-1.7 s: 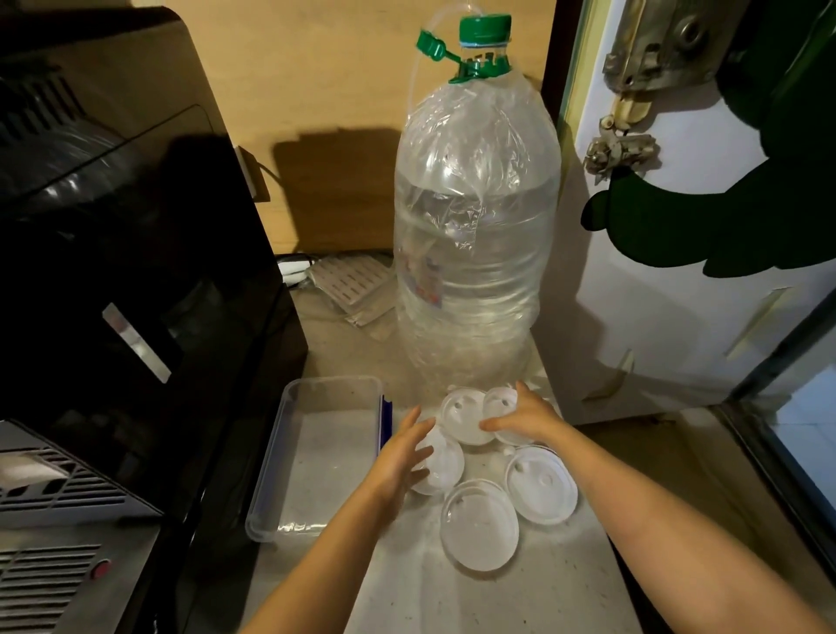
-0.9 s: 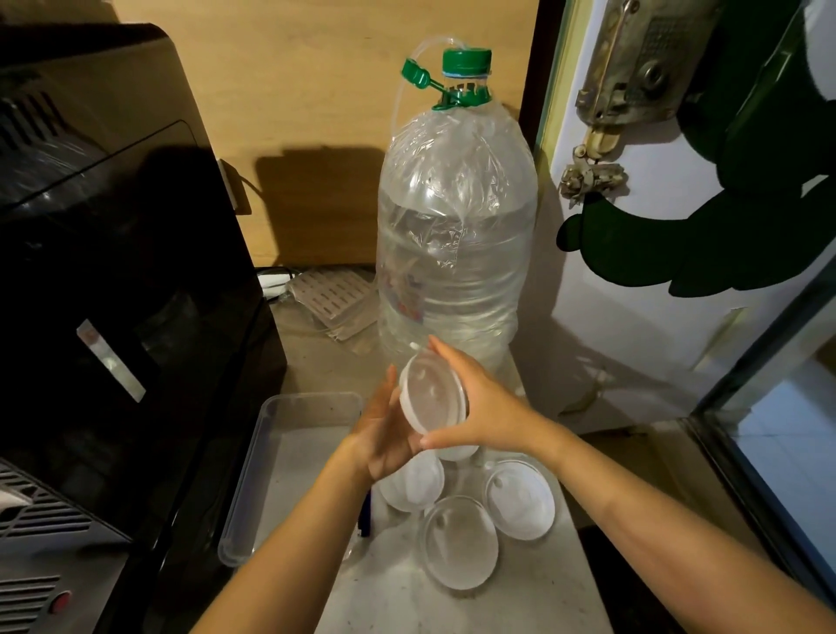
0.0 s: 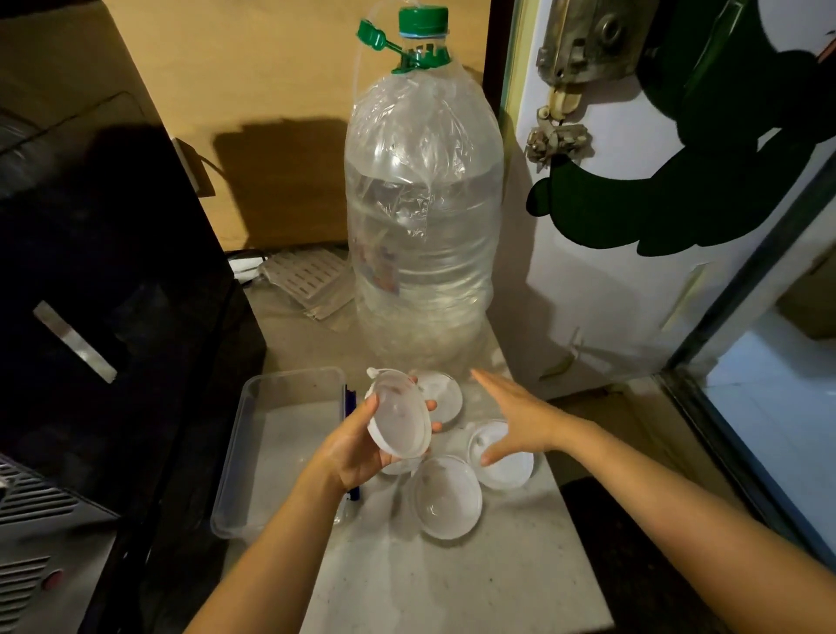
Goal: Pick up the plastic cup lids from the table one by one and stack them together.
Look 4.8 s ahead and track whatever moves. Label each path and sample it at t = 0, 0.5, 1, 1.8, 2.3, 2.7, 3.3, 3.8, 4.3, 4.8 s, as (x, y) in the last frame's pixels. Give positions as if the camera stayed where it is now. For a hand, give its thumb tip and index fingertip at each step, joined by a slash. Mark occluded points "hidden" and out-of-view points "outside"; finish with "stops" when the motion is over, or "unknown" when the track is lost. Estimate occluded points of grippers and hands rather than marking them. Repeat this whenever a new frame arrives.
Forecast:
white plastic cup lid: (398, 416) (405, 460) (390, 459) (385, 403) hidden hidden hidden hidden hidden hidden
white plastic cup lid: (502, 455) (486, 458) (496, 421) (400, 394) (387, 394) (352, 383) (320, 383) (341, 376) (347, 382) hidden
white plastic cup lid: (438, 397) (438, 397) (438, 397) (438, 397) (438, 397) (438, 397) (423, 393) (436, 318) (367, 366) (338, 397)
left hand: (385, 398)/(424, 381) (398, 448)/(425, 421) (379, 451)/(411, 423) (375, 392)/(420, 369) (381, 392)/(415, 371) (340, 395)/(372, 347) (298, 392)/(337, 349) (322, 380)/(357, 340) (342, 377)/(388, 348) (320, 397)/(372, 360)
right hand: (472, 458)/(470, 362) (484, 499)/(487, 410) (490, 466)/(500, 376) (391, 462)/(368, 335) (386, 458)/(356, 344) (439, 409)/(429, 336) (428, 434)/(412, 366) (432, 368)/(436, 278) (376, 426)/(358, 305) (373, 444)/(327, 334)

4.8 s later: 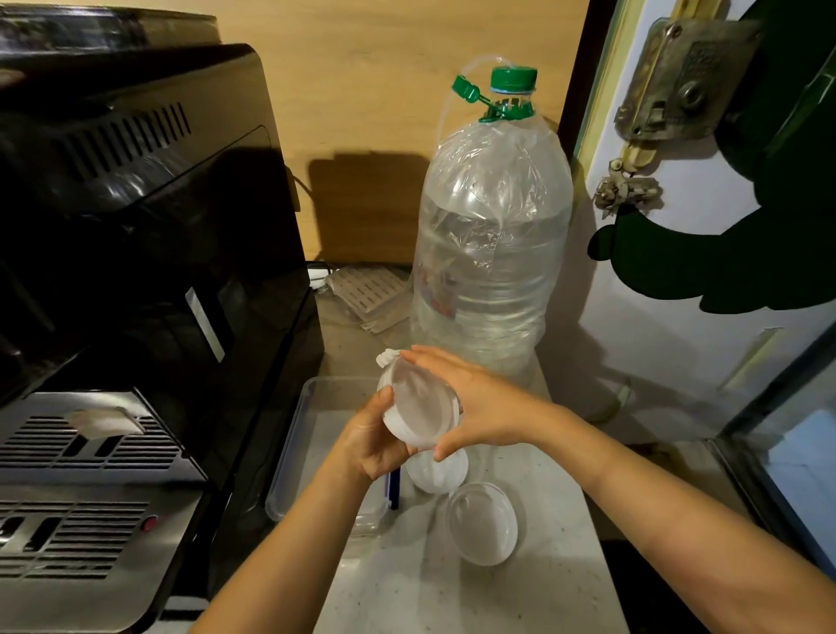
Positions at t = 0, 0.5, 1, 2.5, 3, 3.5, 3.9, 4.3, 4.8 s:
white plastic cup lid: (421, 401) (392, 412) (349, 413) hidden hidden hidden hidden hidden hidden
white plastic cup lid: (438, 467) (438, 467) (424, 458) (414, 395) (410, 400) (410, 410) (413, 442) (416, 484) (394, 502)
left hand: (397, 400)/(439, 375) (381, 420)/(420, 388) (330, 421)/(375, 383) (384, 410)/(430, 379) (398, 419)/(436, 384) (408, 429)/(439, 394) (407, 451)/(432, 418) (408, 494)/(437, 452) (386, 512)/(414, 458)
right hand: (428, 454)/(398, 347) (422, 452)/(415, 342) (410, 495)/(434, 415) (398, 443)/(413, 337) (396, 439)/(407, 346) (395, 451)/(396, 365) (445, 449)/(463, 379) (446, 545)/(479, 466) (445, 542)/(481, 466)

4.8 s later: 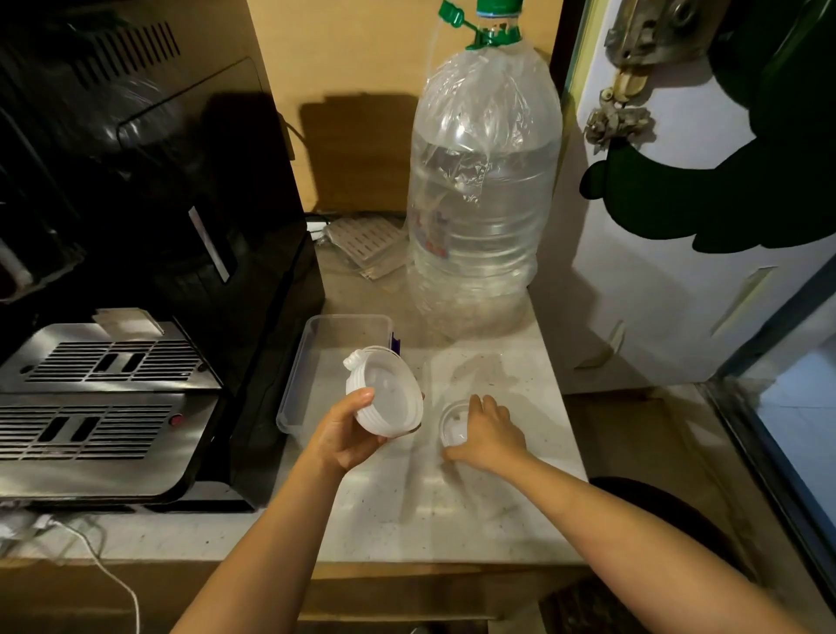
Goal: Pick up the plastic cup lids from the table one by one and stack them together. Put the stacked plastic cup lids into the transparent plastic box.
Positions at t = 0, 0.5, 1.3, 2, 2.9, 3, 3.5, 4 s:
white plastic cup lid: hidden hidden hidden (326, 310) (341, 331) (342, 336) (340, 363) (348, 378)
white plastic cup lid: (385, 392) (382, 359) hidden hidden hidden hidden hidden hidden
white plastic cup lid: (464, 429) (458, 320) (381, 321) (331, 296) hidden hidden hidden hidden
left hand: (378, 401)/(406, 371) (372, 362)/(406, 337) (369, 332)/(409, 306) (353, 291)/(356, 277) (324, 333)/(316, 334) (327, 338)/(319, 338) (324, 359)/(324, 366) (333, 372)/(322, 379)
right hand: (438, 450)/(472, 389) (430, 355)/(461, 299) (366, 370)/(366, 271) (317, 355)/(319, 262) (358, 327)/(350, 314) (361, 332)/(351, 324) (354, 347)/(355, 349) (358, 354)/(359, 358)

